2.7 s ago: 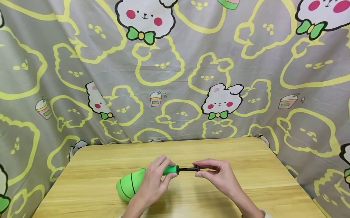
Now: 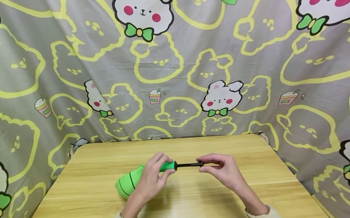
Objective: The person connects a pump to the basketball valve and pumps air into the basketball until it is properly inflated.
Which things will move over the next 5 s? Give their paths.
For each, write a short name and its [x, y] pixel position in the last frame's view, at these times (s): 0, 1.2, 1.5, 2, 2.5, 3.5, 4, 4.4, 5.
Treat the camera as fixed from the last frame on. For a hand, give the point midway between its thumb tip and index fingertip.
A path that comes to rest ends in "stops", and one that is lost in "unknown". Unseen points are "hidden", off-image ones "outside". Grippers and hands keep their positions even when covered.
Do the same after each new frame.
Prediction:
right hand: [199, 166] [186, 171] [192, 168] [200, 166] [205, 165] [191, 168] [184, 169] [185, 169] [196, 167]

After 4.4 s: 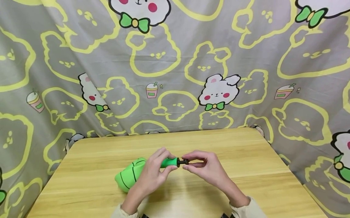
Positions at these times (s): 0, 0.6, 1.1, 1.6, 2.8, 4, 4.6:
left hand: [177, 166] [172, 163] [170, 161] [173, 162] [177, 167] [172, 162] [176, 165]
right hand: [183, 164] [193, 162] [205, 158] [199, 159] [183, 165] [205, 158] [202, 160]

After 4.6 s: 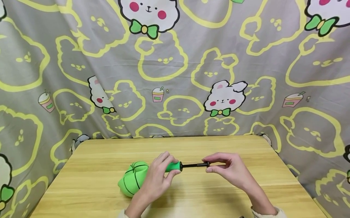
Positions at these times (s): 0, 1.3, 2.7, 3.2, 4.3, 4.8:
right hand: [206, 166] [190, 170] [207, 163] [196, 167] [193, 170] [207, 167]

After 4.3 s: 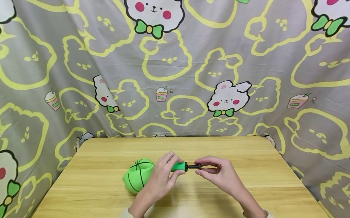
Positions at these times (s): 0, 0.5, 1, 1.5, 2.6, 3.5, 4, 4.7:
right hand: [196, 169] [210, 167] [218, 165] [209, 168] [194, 170] [216, 165] [217, 165] [200, 168]

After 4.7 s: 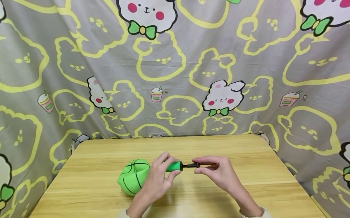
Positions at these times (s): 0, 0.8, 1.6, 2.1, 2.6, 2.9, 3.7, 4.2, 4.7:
right hand: [195, 167] [189, 170] [202, 166] [212, 164] [206, 165] [199, 167] [188, 170] [193, 169] [204, 165]

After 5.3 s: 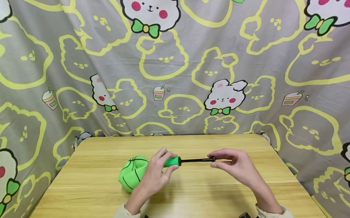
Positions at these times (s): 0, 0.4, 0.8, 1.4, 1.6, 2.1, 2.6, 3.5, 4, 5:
left hand: [179, 164] [180, 165] [181, 168] [184, 170] [184, 170] [182, 167] [179, 165] [182, 167] stops
right hand: [212, 162] [204, 163] [196, 166] [189, 167] [190, 168] [199, 166] [212, 162] [201, 166] [191, 168] [200, 166]

